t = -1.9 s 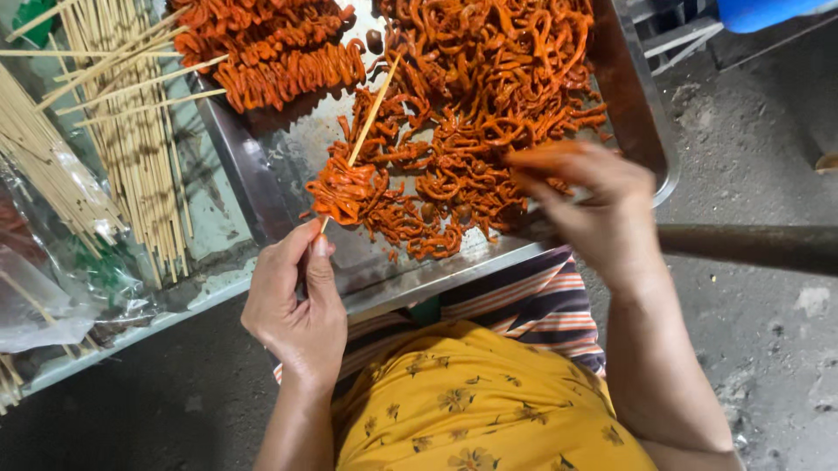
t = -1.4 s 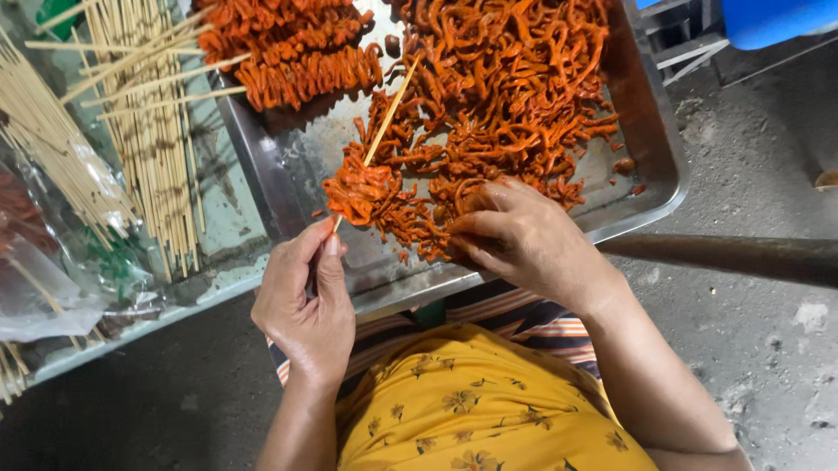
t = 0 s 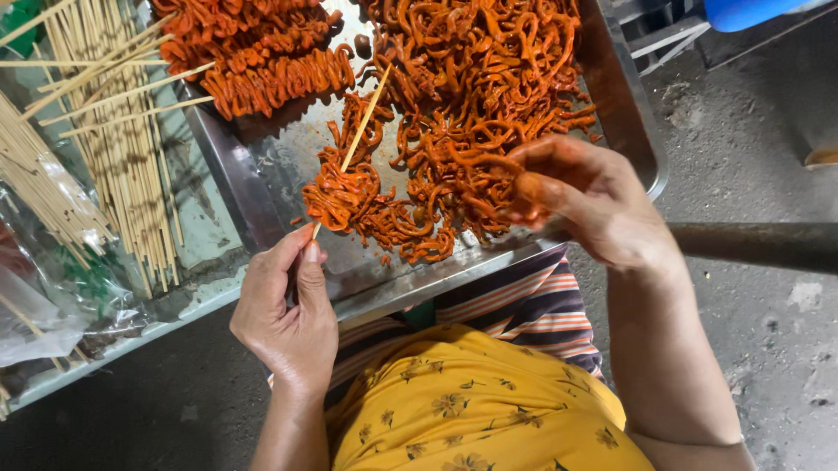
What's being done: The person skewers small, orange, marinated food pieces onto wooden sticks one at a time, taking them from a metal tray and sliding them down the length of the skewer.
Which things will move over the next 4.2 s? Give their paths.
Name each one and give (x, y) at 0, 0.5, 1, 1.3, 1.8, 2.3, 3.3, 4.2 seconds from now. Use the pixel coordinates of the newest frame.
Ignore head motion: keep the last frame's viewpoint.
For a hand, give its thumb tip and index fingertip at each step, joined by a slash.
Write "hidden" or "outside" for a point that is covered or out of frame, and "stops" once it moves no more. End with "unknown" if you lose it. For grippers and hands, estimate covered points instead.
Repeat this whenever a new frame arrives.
right hand: (532, 179)/(517, 165) (558, 170)/(544, 147) (510, 141)/(498, 109) (466, 219)/(455, 194) (394, 264)/(398, 241) (507, 202)/(506, 175) (545, 158)/(543, 138) (495, 193)/(489, 175)

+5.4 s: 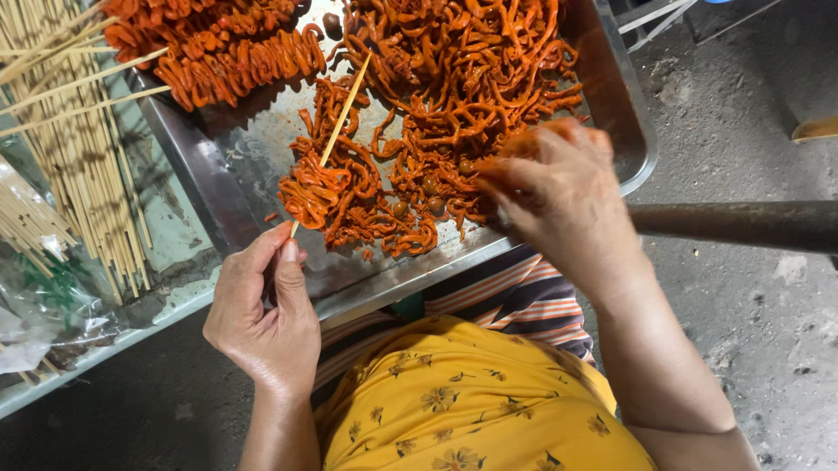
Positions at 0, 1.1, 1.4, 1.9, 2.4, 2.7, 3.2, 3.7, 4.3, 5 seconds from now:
wooden skewer with orange food: (322, 165) (392, 182) (398, 188) (412, 196) (415, 194) (423, 196) (414, 193) stops
orange marinated food strand: hidden (466, 145) (494, 154) (502, 145) (503, 136) (501, 128) (500, 121) (489, 124) (487, 127) (476, 120)
left hand: (289, 241)/(282, 226) (344, 246)/(335, 231) (349, 244)/(341, 230) (361, 252)/(355, 237) stops
right hand: (480, 191)/(486, 174) (496, 169)/(488, 147) (500, 158)/(493, 135) (516, 128)/(498, 111) (521, 118)/(508, 102) (521, 117)/(510, 101) (522, 116)/(515, 98) (514, 123)/(511, 103) (513, 121)/(506, 108) (504, 129)/(497, 110)

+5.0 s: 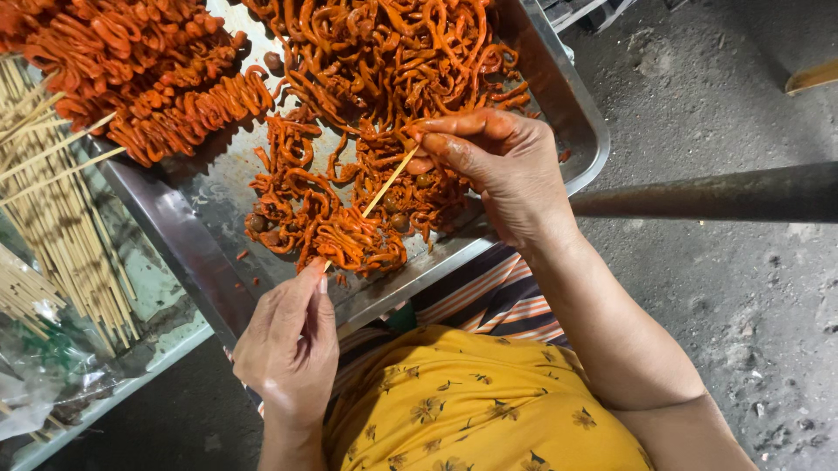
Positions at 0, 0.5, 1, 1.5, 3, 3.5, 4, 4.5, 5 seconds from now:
orange marinated food strand: (414, 139) (419, 142) (415, 149) (398, 144) (400, 147) (411, 151) (399, 176) (363, 219) (359, 213)
right hand: (441, 143)/(432, 125) (448, 135)/(438, 127) (438, 149)/(428, 138) (447, 136)/(431, 134) (426, 149)/(422, 125) (456, 122)/(423, 106) (418, 163)/(401, 153) (391, 180)/(365, 179) (376, 219)/(360, 195)

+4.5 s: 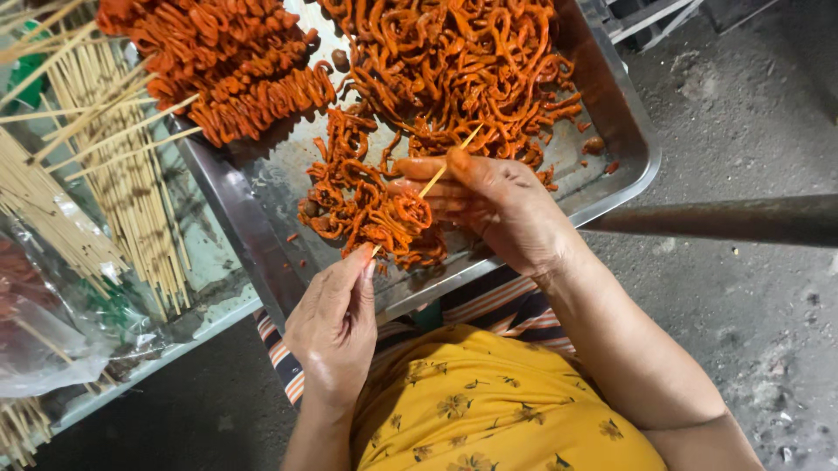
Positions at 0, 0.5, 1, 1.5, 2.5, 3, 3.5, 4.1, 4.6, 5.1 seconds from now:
right hand: (444, 174)/(415, 172) (423, 211)/(408, 188) (426, 213)/(432, 171) (416, 220)/(425, 181) (417, 220)/(422, 143) (442, 187)/(442, 139) (482, 151)/(466, 126) (493, 142)/(488, 124) (477, 155)/(468, 136) (453, 183)/(435, 139)

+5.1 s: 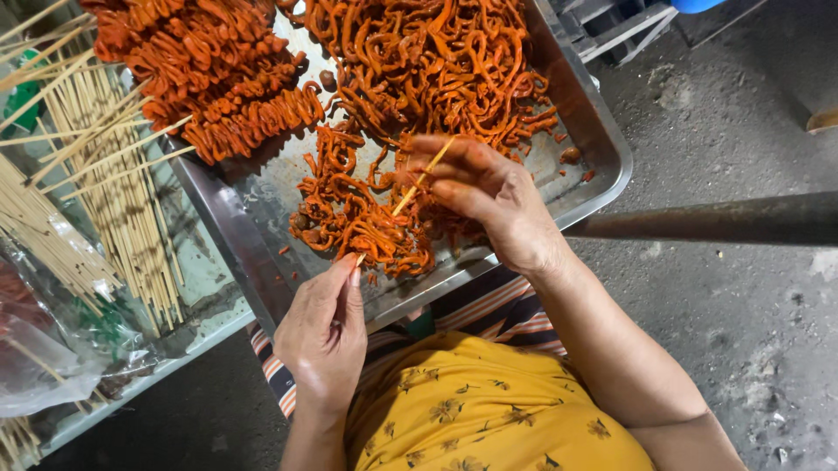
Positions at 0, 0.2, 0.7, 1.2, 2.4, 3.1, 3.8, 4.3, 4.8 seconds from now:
wooden skewer with orange food: (394, 215) (392, 214) (394, 214) (404, 206) (387, 209) (382, 208) (378, 211) (378, 209) (383, 205)
left hand: (356, 270)/(346, 258) (356, 270)/(347, 258) (356, 270)/(347, 256) (359, 271)/(352, 257) (350, 272)/(341, 261) (344, 271)/(333, 257) stops
right hand: (437, 192)/(418, 150) (426, 198)/(414, 159) (445, 167)/(420, 165) (410, 210)/(398, 209) (417, 237)/(415, 232) (507, 175)/(503, 167) (455, 198)/(452, 181) (518, 207)/(516, 177) (474, 169)/(470, 138)

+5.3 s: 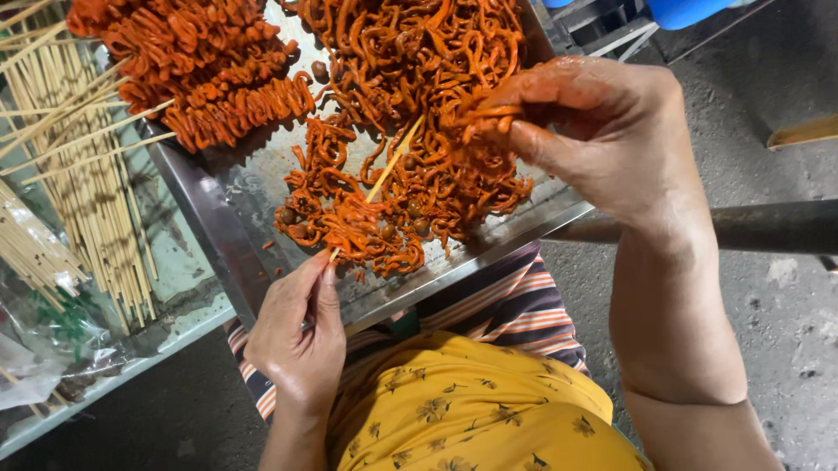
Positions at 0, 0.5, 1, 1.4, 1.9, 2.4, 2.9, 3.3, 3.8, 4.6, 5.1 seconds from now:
wooden skewer with orange food: (368, 200) (352, 203) (360, 204) (357, 202) (354, 204) (358, 204) (358, 204) (363, 205) (368, 205) (402, 216) (405, 220)
orange marinated food strand: hidden hidden hidden hidden hidden hidden hidden (451, 162) (474, 158) (473, 151) (477, 158)
left hand: (329, 268)/(318, 255) (317, 271)/(306, 258) (323, 271)/(312, 257) (319, 270)/(307, 257) (318, 270)/(307, 258) (321, 270)/(310, 256) (322, 270)/(312, 257) (324, 271)/(313, 258) (331, 271)/(319, 257) (354, 274)/(347, 260) (357, 276)/(349, 259)
right hand: (505, 138)/(496, 107) (513, 179)/(501, 152) (436, 238)/(437, 215) (506, 171)/(499, 154) (519, 121)/(518, 92) (470, 187)/(476, 174) (405, 204)/(424, 190) (472, 176)/(461, 168) (478, 182)/(478, 150) (497, 149)/(475, 143) (498, 150)/(476, 149)

